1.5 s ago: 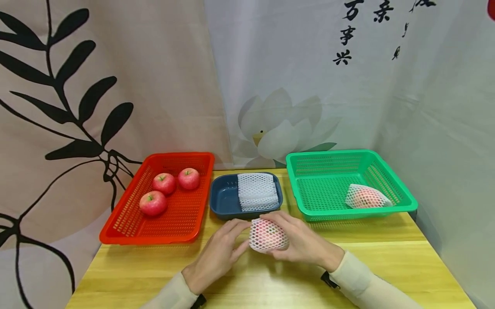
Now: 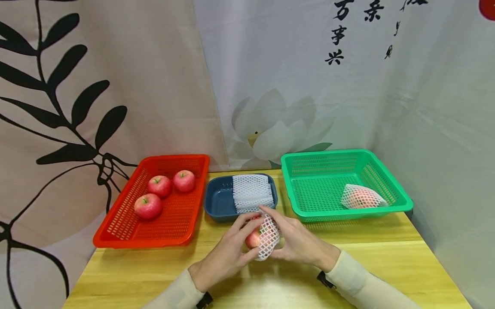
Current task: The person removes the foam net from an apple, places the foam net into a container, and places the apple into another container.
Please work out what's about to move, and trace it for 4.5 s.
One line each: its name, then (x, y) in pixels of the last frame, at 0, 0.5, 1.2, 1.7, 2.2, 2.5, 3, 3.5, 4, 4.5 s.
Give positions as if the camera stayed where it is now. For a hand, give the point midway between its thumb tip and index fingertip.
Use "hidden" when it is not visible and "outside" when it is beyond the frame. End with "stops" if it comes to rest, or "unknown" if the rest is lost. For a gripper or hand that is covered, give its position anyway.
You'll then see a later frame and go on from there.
red apple: (258, 235) (255, 233) (248, 231) (239, 229) (238, 228) (237, 228) (237, 228) (235, 227) (236, 226) (232, 222)
white foam net: (268, 236) (266, 234) (266, 230) (269, 230) (266, 207) (262, 194) (252, 193) (250, 196) stops
left hand: (259, 234) (255, 232) (251, 228) (244, 226) (241, 226) (241, 227) (243, 228) (242, 228) (242, 226) (239, 221)
right hand: (257, 230) (264, 224) (261, 228) (266, 225) (269, 205) (267, 194) (251, 186) (245, 202) (246, 212) (246, 210)

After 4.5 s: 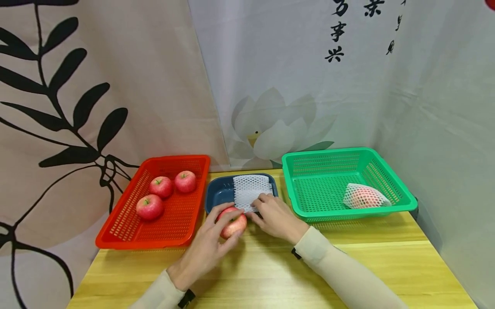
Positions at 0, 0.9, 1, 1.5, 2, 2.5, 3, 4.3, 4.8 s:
red apple: (232, 222) (217, 214) (215, 213) (207, 207) (195, 201) (183, 196) (174, 194) (174, 200) (175, 200)
left hand: (238, 221) (224, 212) (222, 210) (214, 204) (201, 196) (186, 188) (180, 188) (180, 193) (179, 193)
right hand: (246, 210) (252, 208) (253, 207) (259, 207) (269, 206) (283, 200) (297, 194) (322, 182) (330, 182)

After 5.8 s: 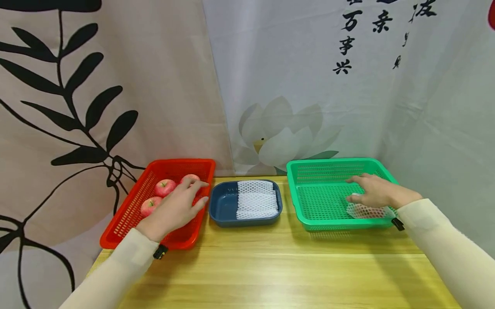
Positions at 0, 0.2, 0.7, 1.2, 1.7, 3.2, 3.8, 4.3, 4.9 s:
red apple: (370, 208) (370, 208) (369, 206) (369, 206) (367, 205) (360, 204) (343, 202) (333, 201) (322, 200)
white foam net: (368, 209) (368, 209) (363, 205) (363, 206) (361, 206) (356, 204) (340, 202) (330, 201) (320, 202)
left hand: (204, 193) (217, 198) (255, 207) (280, 215) (295, 213) (301, 207) (301, 207) (301, 207) (292, 215)
right hand: (343, 191) (345, 195) (347, 201) (350, 205) (352, 206) (349, 202) (329, 203) (320, 196) (311, 193)

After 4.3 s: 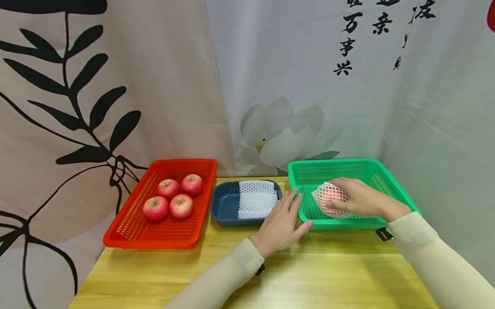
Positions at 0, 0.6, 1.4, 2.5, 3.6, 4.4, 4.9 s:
red apple: (334, 200) (323, 199) (299, 216) (271, 255) (269, 249) (274, 244) (276, 245)
white foam net: (331, 199) (321, 198) (298, 216) (271, 255) (266, 249) (272, 244) (276, 245)
left hand: (302, 207) (293, 215) (267, 222) (248, 235) (242, 237) (254, 242) (261, 244)
right hand: (320, 196) (312, 192) (291, 206) (262, 245) (260, 248) (266, 243) (267, 241)

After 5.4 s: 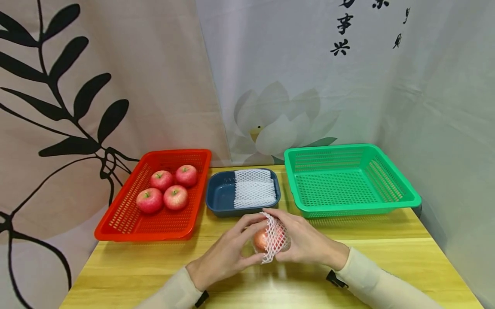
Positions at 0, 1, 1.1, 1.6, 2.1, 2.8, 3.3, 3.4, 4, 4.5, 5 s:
red apple: (267, 237) (259, 230) (257, 229) (253, 225) (243, 219) stops
white foam net: (275, 237) (270, 231) (268, 230) (266, 226) (273, 217) (275, 196) (260, 184) (257, 183) (249, 187) stops
left hand: (263, 239) (258, 235) (256, 232) (253, 227) (247, 220) (243, 218) (243, 220) stops
right hand: (265, 231) (262, 226) (264, 225) (262, 225) (268, 209) (272, 185) (262, 175) (260, 174) (247, 179) (246, 196) (244, 203)

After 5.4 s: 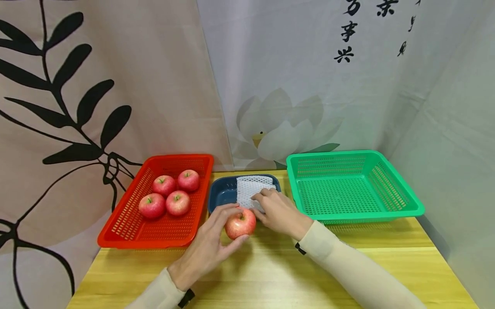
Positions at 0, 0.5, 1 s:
red apple: (241, 224) (232, 219) (226, 216)
left hand: (241, 224) (232, 217) (227, 212)
right hand: (247, 205) (252, 203) (258, 203)

